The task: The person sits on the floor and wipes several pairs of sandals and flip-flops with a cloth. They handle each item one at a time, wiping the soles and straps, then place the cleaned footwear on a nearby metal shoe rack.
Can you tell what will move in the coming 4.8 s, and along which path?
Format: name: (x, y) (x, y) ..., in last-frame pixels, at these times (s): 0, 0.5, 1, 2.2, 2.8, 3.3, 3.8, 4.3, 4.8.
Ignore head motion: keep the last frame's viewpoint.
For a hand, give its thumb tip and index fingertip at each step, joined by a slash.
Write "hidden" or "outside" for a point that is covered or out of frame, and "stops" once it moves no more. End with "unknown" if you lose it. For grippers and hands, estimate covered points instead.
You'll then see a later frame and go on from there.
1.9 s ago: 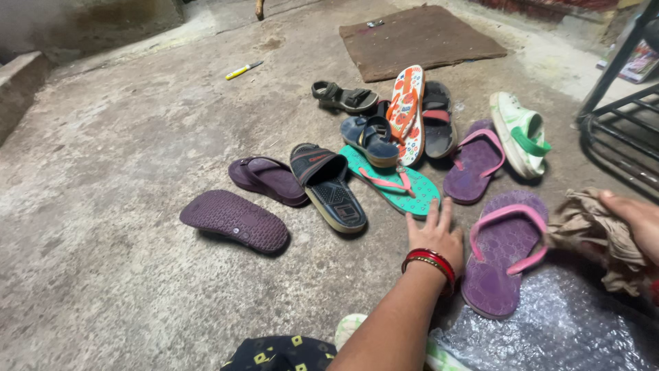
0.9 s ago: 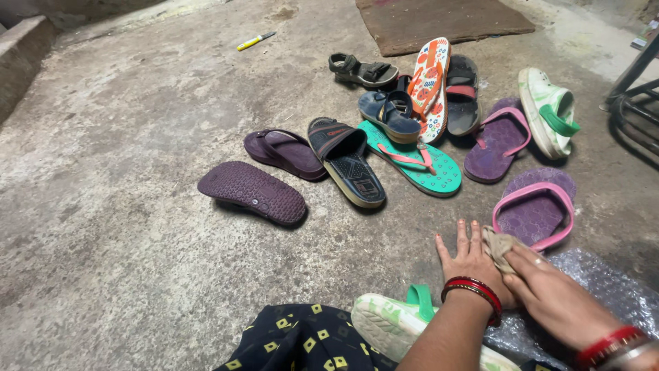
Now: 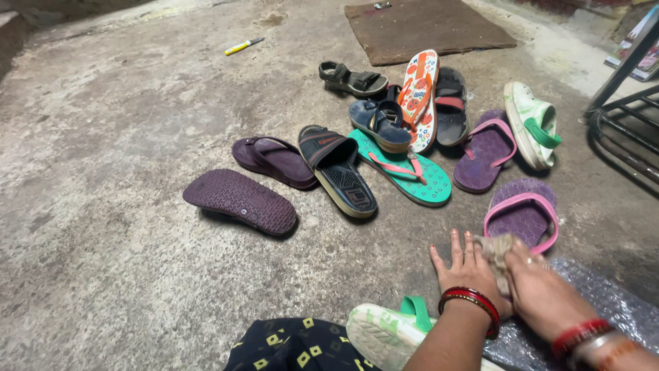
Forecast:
purple flip-flop with pink strap: (519, 229) (516, 232) (516, 240) (537, 217) (620, 160) outside outside outside outside
beige cleaning cloth: (498, 256) (503, 231) (523, 221) hidden hidden hidden hidden hidden hidden
left hand: (514, 305)/(475, 242) (523, 307)/(474, 239) (536, 319)/(477, 238) (570, 277)/(493, 215) outside/(599, 144) outside outside outside outside
right hand: (512, 274)/(513, 262) (505, 244)/(512, 233) (534, 234)/(540, 229) (581, 227)/(589, 224) (653, 207)/outside outside outside outside outside

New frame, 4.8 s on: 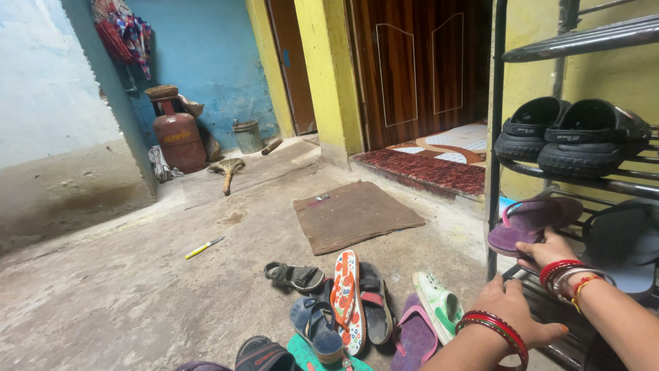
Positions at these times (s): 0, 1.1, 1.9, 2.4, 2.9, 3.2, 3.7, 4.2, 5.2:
purple flip-flop with pink strap: (415, 334) (415, 334) (425, 335) (427, 333) (444, 362) outside outside outside outside
left hand: (566, 335)/(508, 279) outside outside outside outside outside outside outside outside
right hand: (518, 245)/(527, 227) outside/(474, 354) (409, 370)/(446, 340) (427, 369)/(430, 338) outside outside outside outside outside

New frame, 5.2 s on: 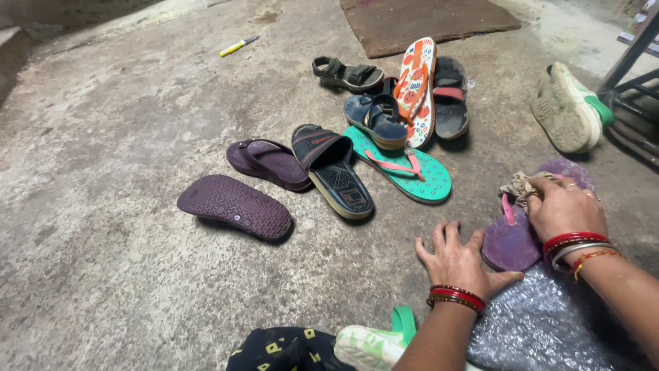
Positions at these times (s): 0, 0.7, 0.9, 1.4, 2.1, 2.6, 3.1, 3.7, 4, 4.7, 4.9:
purple flip-flop with pink strap: (530, 218) (533, 215) (533, 214) (536, 214) (533, 208) (547, 212) (549, 212) (557, 199) stops
beige cleaning cloth: (523, 189) (521, 208) (513, 208) (567, 215) (547, 179) (559, 248) (640, 221) (546, 220) (582, 179) (579, 198) (581, 186)
left hand: (521, 280)/(479, 234) (521, 279)/(479, 232) (518, 277)/(479, 232) (528, 275)/(482, 218) (540, 263)/(540, 223) (554, 276)/(542, 227) (606, 243)/(563, 183) (536, 210)/(540, 184) (532, 215)/(544, 189) (533, 212)/(544, 189) (545, 211)/(530, 179)
right hand: (530, 195)/(532, 177) (523, 202)/(532, 187) (518, 216)/(530, 203) (570, 220)/(592, 207) (554, 182)/(557, 171) (572, 241)/(579, 233) (655, 204)/(656, 204) (552, 224)/(556, 217) (587, 174)/(596, 171) (589, 196)/(589, 188) (588, 183)/(589, 182)

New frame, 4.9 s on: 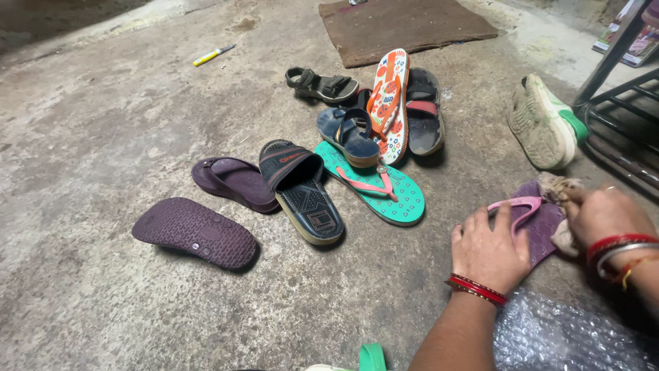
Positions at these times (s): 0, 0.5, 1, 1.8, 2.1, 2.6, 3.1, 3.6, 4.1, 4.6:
purple flip-flop with pink strap: (528, 227) (531, 232) (516, 248) (515, 243) (523, 243) (521, 241) (521, 244) (520, 240) (521, 237) (524, 256)
beige cleaning cloth: (561, 203) (559, 251) (557, 202) (569, 197) (566, 197) (574, 215) (565, 194) (579, 219) (567, 206) (572, 237)
left hand: (521, 241)/(505, 204) (521, 254)/(519, 228) (526, 290)/(534, 257) (525, 285)/(528, 249) (528, 286)/(530, 249) (529, 288)/(531, 249) (530, 285)/(532, 247) (529, 287)/(529, 248) (528, 284)/(529, 242) (524, 305)/(479, 236)
right hand: (567, 204)/(567, 203) (565, 248)/(570, 237) (564, 191)/(569, 191) (571, 227)/(579, 225) (578, 212)/(583, 207) (570, 248)/(575, 243) (573, 211)/(575, 204) (573, 244)/(580, 238) (564, 242)/(567, 235) (575, 231)/(585, 237)

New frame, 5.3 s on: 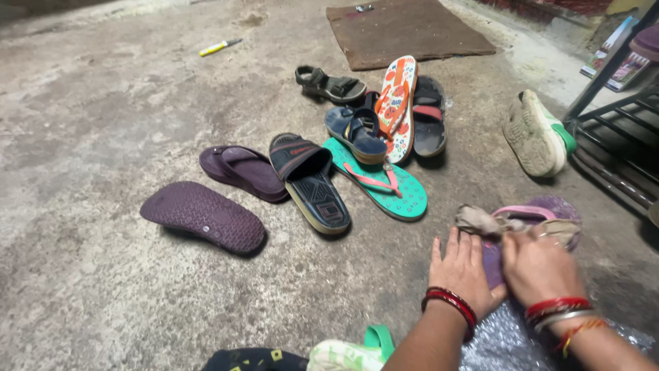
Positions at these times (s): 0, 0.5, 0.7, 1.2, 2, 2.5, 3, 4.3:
purple flip-flop with pink strap: (520, 235) (516, 242) (518, 236) (518, 234) (530, 237) (542, 225) (579, 162) outside
beige cleaning cloth: (499, 224) (497, 235) (477, 239) (471, 248) (565, 280) (594, 284) (601, 292) (601, 292)
left hand: (500, 282)/(471, 233) (488, 305)/(455, 249) (475, 297)/(454, 252) (470, 301)/(455, 250) (517, 296)/(472, 234) (553, 281)/(492, 223) (620, 219)/(534, 155) outside
right hand: (506, 242)/(512, 242) (511, 235)/(516, 230) (481, 255)/(482, 245) (482, 254)/(487, 243) (605, 276)/(613, 273) (566, 245)/(568, 236) (620, 231)/(613, 225) outside

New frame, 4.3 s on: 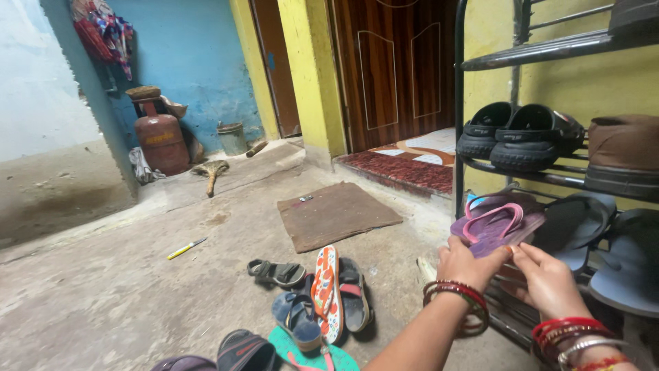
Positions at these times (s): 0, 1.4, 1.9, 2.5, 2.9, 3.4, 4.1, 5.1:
purple flip-flop with pink strap: (498, 227) (538, 212) (538, 217) (535, 219) (535, 219) (535, 219) hidden hidden
left hand: (512, 254)/(459, 240) (547, 246)/(521, 231) (551, 252)/(516, 223) (529, 305)/(512, 276) outside/(487, 358) outside outside outside
right hand: (519, 253)/(507, 247) (582, 276)/(575, 252) (548, 281)/(561, 252) (528, 317)/(530, 282) outside/(501, 360) outside outside outside

